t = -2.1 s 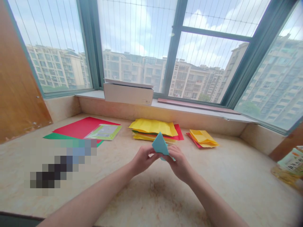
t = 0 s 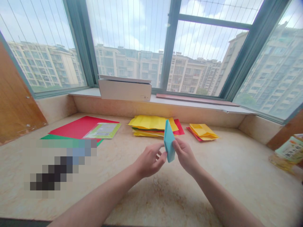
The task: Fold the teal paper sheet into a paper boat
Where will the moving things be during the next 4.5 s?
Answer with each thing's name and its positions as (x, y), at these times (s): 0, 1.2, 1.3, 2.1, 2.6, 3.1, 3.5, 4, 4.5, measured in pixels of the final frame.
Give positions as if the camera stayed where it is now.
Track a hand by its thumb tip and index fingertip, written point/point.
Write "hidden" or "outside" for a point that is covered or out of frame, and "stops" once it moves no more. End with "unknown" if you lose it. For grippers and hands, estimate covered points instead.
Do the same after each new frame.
teal paper boat: (169, 141) (165, 137) (165, 137) (172, 142) (171, 145) (174, 150) (166, 156) (163, 143) (157, 138)
left hand: (167, 153)/(171, 149) (164, 152)/(163, 135) (165, 152)/(163, 135) (165, 160)/(170, 149) (165, 156)/(170, 152) (161, 153)/(165, 146) (165, 162)/(174, 160) (168, 151)/(169, 152) (164, 147)/(163, 144)
right hand: (173, 141)/(166, 142) (164, 150)/(168, 130) (165, 149)/(169, 130) (171, 145)/(166, 141) (174, 148)/(170, 138) (171, 150)/(167, 144) (164, 156)/(163, 162) (166, 148)/(170, 149) (165, 149)/(165, 142)

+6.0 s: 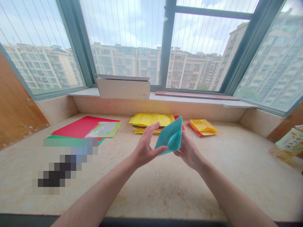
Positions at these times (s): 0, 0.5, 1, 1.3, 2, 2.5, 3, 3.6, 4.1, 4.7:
teal paper boat: (170, 137) (168, 151) (167, 153) (165, 155) (166, 150) (167, 149) (167, 147) (164, 149) (161, 148) (161, 147)
left hand: (167, 149)/(161, 125) (170, 151)/(172, 138) (161, 135)/(170, 142) (162, 135)/(174, 144) (161, 133)/(176, 144) (163, 134)/(176, 145) (168, 141)/(174, 147) (168, 142)/(173, 143) (166, 141)/(170, 144) unknown
right hand: (180, 132)/(174, 140) (175, 135)/(167, 145) (173, 137)/(167, 148) (171, 138)/(165, 151) (172, 135)/(166, 147) (173, 135)/(169, 149) (175, 134)/(170, 144) (175, 134)/(170, 144) (173, 140)/(169, 147) (168, 146)/(164, 146)

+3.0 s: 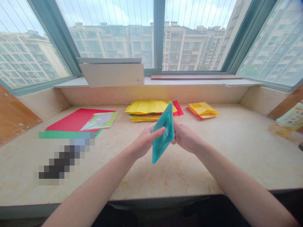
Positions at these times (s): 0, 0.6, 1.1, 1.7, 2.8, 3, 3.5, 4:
teal paper boat: (164, 133) (161, 135) (158, 135) (158, 134) (159, 124) (163, 114) (156, 117) (157, 120)
right hand: (171, 119)/(167, 130) (172, 119)/(166, 130) (170, 125)/(165, 132) (165, 131)/(160, 132) (176, 123)/(164, 123) (174, 124)/(165, 115) (164, 134)/(153, 127) (170, 123)/(167, 118)

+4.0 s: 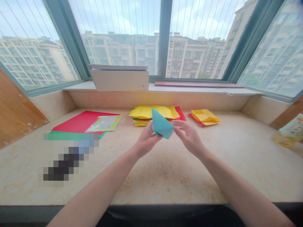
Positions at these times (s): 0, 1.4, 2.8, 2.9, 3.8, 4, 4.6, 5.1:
teal paper boat: (161, 125) (166, 141) (172, 141) (172, 141) (170, 142) (170, 143) (184, 128) (234, 127)
left hand: (165, 134)/(162, 124) (163, 137)/(163, 125) (160, 133)/(159, 135) (162, 135)/(159, 140) (157, 128)/(153, 137) (154, 126)/(152, 134) stops
right hand: (174, 128)/(172, 123) (171, 138)/(170, 136) (178, 131)/(176, 136) (177, 131)/(175, 133) (177, 143)/(173, 141) (176, 144)/(175, 145) (189, 129)/(187, 131) (240, 126)/(237, 127)

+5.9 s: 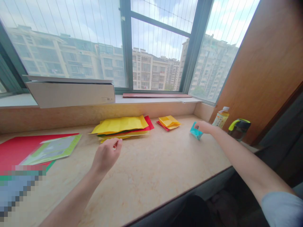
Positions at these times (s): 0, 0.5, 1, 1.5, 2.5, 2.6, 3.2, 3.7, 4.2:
creased yellow paper sheet: (121, 125) (121, 125) (121, 125) (121, 125) (124, 126) (124, 125) (126, 126) (130, 129) (125, 123)
left hand: (121, 141)/(119, 148) (121, 141)/(119, 149) (122, 142)/(120, 149) (122, 142)/(119, 151) (128, 147)/(124, 155) (128, 146)/(124, 155) (129, 146)/(127, 153) (99, 136)/(115, 136) (120, 140)/(117, 133)
right hand: (196, 132)/(195, 130) (195, 132)/(196, 131) (183, 127)/(182, 129) (150, 131)/(144, 127) (149, 132)/(148, 134) (149, 131)/(147, 134) (149, 127)/(147, 129) (159, 120)/(159, 123) (151, 127)/(153, 117)

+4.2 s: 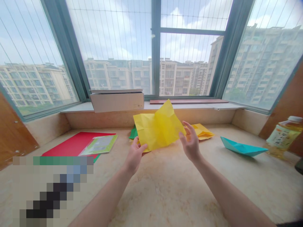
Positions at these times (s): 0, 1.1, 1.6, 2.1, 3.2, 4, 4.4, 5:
creased yellow paper sheet: (159, 128) (163, 143) (162, 145) (161, 145) (160, 152) (163, 160) (163, 165) (158, 164)
left hand: (150, 144)/(146, 136) (156, 147)/(156, 139) (154, 145)/(153, 139) (148, 140)/(153, 137) (147, 140)/(150, 136) (153, 144)/(153, 142) (153, 142)/(154, 140) (148, 140)/(150, 145)
right hand: (180, 134)/(183, 123) (175, 131)/(167, 131) (170, 138)/(165, 137) (172, 135)/(165, 134) (168, 142)/(163, 141) (173, 137)/(167, 133) (170, 141)/(165, 137) (176, 134)/(166, 130)

